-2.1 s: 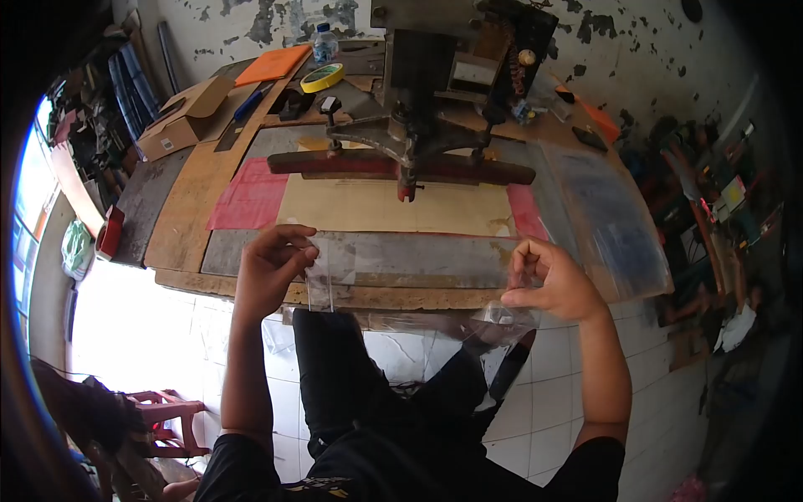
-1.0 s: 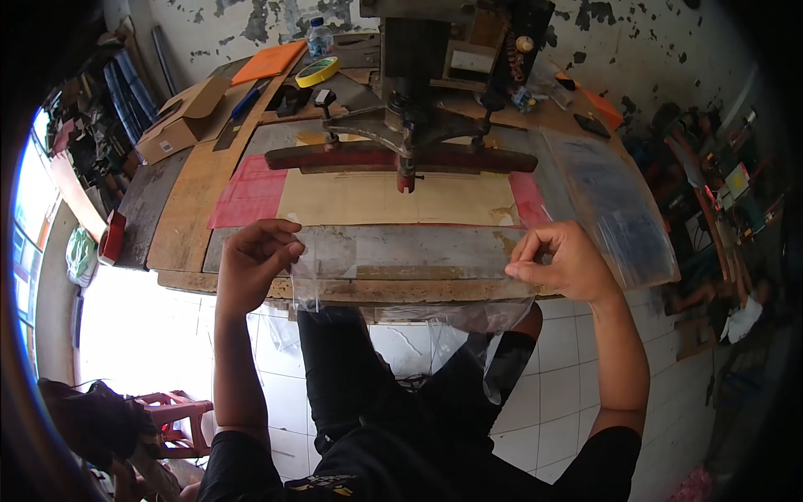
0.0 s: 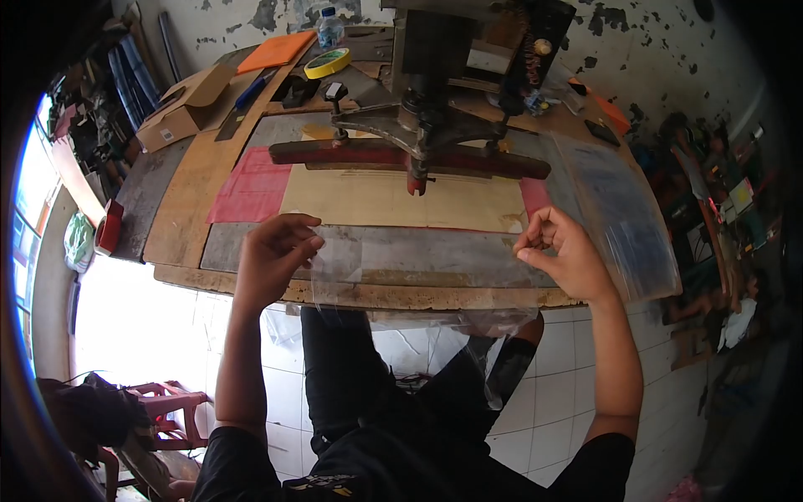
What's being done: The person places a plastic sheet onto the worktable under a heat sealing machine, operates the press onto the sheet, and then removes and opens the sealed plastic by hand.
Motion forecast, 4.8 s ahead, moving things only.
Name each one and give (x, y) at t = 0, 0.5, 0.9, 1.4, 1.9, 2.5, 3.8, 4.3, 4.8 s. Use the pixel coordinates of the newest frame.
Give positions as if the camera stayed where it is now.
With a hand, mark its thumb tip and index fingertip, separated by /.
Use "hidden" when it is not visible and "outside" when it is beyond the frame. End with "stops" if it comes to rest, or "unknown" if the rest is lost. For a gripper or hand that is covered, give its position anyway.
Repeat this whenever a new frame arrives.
clear plastic sheet: (420, 289) (429, 276) (422, 262) (416, 265) (418, 270) (420, 267) (415, 251) (422, 246) (423, 246)
left hand: (318, 243)/(316, 224) (346, 196)/(346, 188) (348, 202)/(351, 199) (365, 230)/(356, 202) (365, 232)/(372, 202) (357, 236)/(364, 206) (358, 221)/(365, 192) stops
right hand: (520, 254)/(533, 240) (494, 205)/(499, 196) (494, 202)/(496, 196) (487, 229)/(487, 200) (496, 231)/(484, 211) (500, 232)/(486, 212) (498, 212)/(484, 191) (494, 210)/(481, 190) (493, 207)/(482, 189)

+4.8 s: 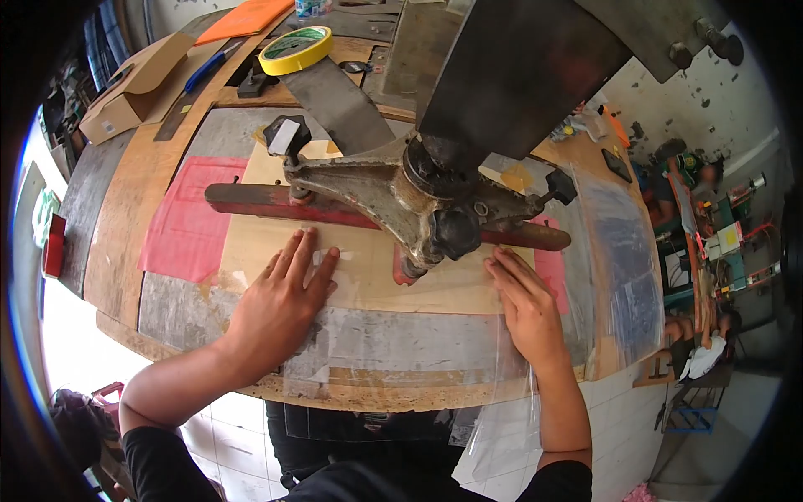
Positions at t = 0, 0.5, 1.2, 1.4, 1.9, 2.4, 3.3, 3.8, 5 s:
clear plastic sheet: (409, 341) (410, 344) (406, 344) (399, 347) (401, 346) (402, 345) (412, 355) (406, 357) (390, 361)
left hand: (317, 291)/(329, 251) (322, 292)/(330, 251) (317, 291)/(330, 251) (319, 290)/(325, 250) (319, 292)/(326, 247) (323, 289)/(327, 245) (309, 291)/(319, 260) (306, 290)/(318, 259) (288, 363)/(280, 336)
right hand: (502, 285)/(493, 261) (502, 286)/(493, 265) (503, 287)/(495, 266) (502, 287)/(493, 265) (501, 283)/(492, 262) (504, 285)/(495, 265) (502, 297)/(494, 277) (501, 297)/(493, 277) (514, 352)/(516, 334)

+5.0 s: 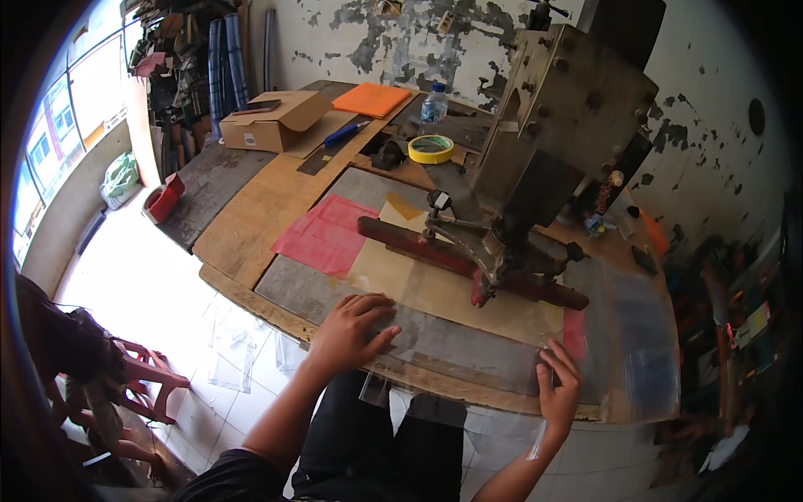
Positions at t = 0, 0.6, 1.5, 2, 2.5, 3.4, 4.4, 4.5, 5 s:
clear plastic sheet: (459, 349) (461, 355) (462, 355) (462, 354) (460, 354) (461, 354) (457, 356) (458, 358) (460, 370)
left hand: (394, 331)/(393, 314) (389, 323)/(385, 317) (384, 321)/(381, 318) (383, 320)/(380, 317) (383, 320)/(380, 318) (382, 318)/(380, 317) (385, 324)/(384, 314) (385, 323)/(384, 314) (394, 325)/(384, 305)
right hand: (541, 365)/(544, 355) (541, 368)/(547, 354) (540, 367)/(546, 354) (541, 366)/(547, 353) (542, 366)/(547, 354) (541, 365)/(548, 352) (542, 350)/(553, 327) (542, 345)/(550, 324) (547, 384)/(559, 368)

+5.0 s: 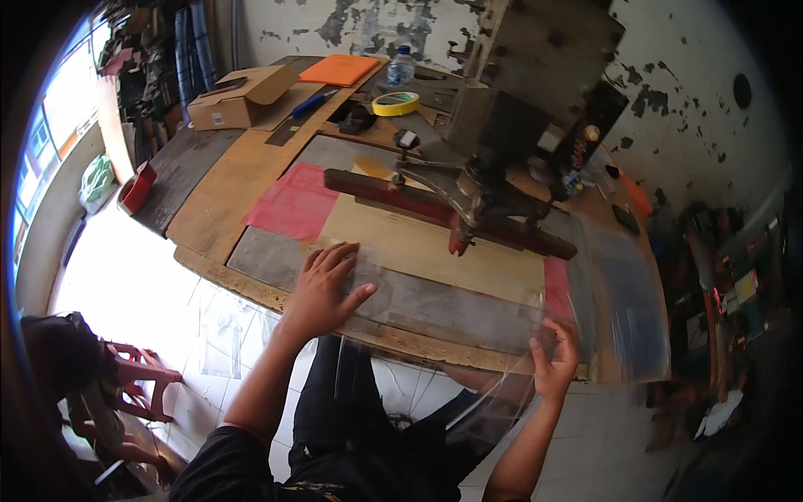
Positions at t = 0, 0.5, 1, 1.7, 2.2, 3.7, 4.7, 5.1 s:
clear plastic sheet: (439, 329) (446, 326) (438, 323) (438, 324) (442, 328) (366, 362) (362, 356) (400, 377)
left hand: (367, 285)/(356, 265) (360, 273)/(358, 282) (358, 279)/(360, 285) (359, 284)/(358, 290) (365, 283)/(360, 255) (382, 422)/(375, 401) (255, 351)/(263, 341) (332, 327)/(322, 316)
right hand: (533, 340)/(544, 323) (532, 329)/(549, 313) (531, 326)/(544, 309) (530, 326)/(541, 309) (531, 324)/(542, 308) (492, 424)/(457, 381) (528, 410)/(519, 407) (484, 447)/(490, 445)

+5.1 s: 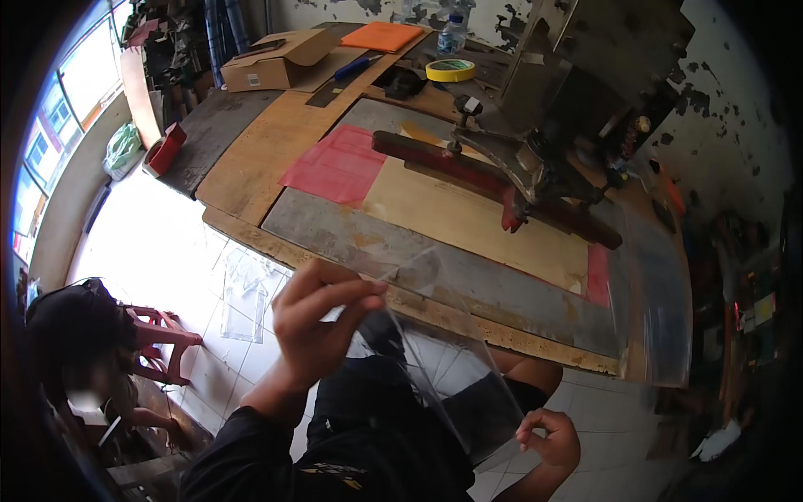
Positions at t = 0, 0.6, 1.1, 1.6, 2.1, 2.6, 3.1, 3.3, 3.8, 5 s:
clear plastic sheet: (445, 358) (499, 359) (491, 409) (496, 398) (502, 393) (509, 390) (503, 390) (505, 393) (497, 342) (481, 334)
left hand: (383, 300)/(374, 288) (457, 363)/(448, 346) (488, 387)/(500, 374) (487, 380)/(478, 357) (471, 372)/(470, 365) (460, 374)/(456, 367) (457, 361)/(452, 347) (448, 352)/(445, 332) (453, 253)/(443, 244) (442, 253)/(443, 245)
right hand: (514, 435)/(520, 433) (572, 376)/(597, 370) (496, 393)/(520, 368) (524, 370)/(534, 359) (541, 359)/(548, 353) (564, 348)/(569, 343) (568, 357)/(574, 351) (577, 342)/(576, 338) (601, 293)/(596, 291) (587, 295)/(580, 295)

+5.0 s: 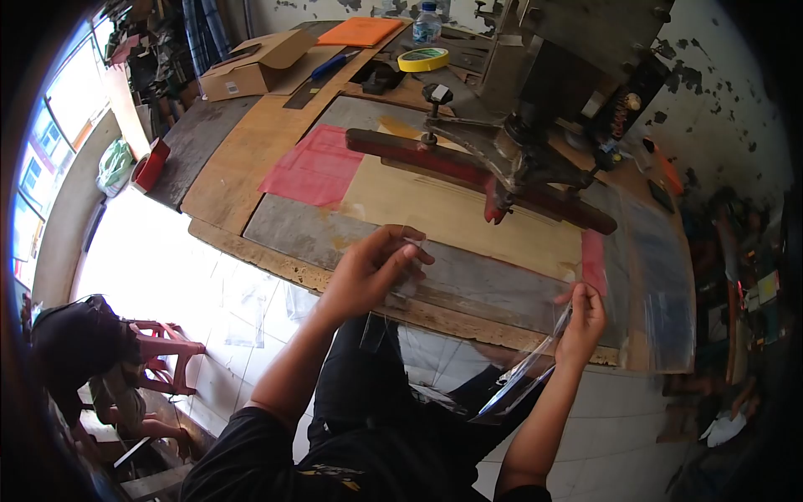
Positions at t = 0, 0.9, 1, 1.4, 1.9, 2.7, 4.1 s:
clear plastic sheet: (467, 333) (472, 328) (473, 328) (463, 332) (466, 336) (472, 351) (453, 370)
left hand: (418, 252)/(421, 242) (406, 253)/(403, 212) (403, 251)/(402, 211) (403, 254)/(404, 214) (406, 258)/(410, 232) (402, 255)/(413, 234) (375, 247)/(386, 225)
right hand: (580, 285)/(573, 286) (583, 298)/(578, 288) (573, 304)/(571, 291) (545, 333)/(557, 323) (561, 334)/(568, 335) (584, 347)/(593, 348) (570, 359)/(574, 360)

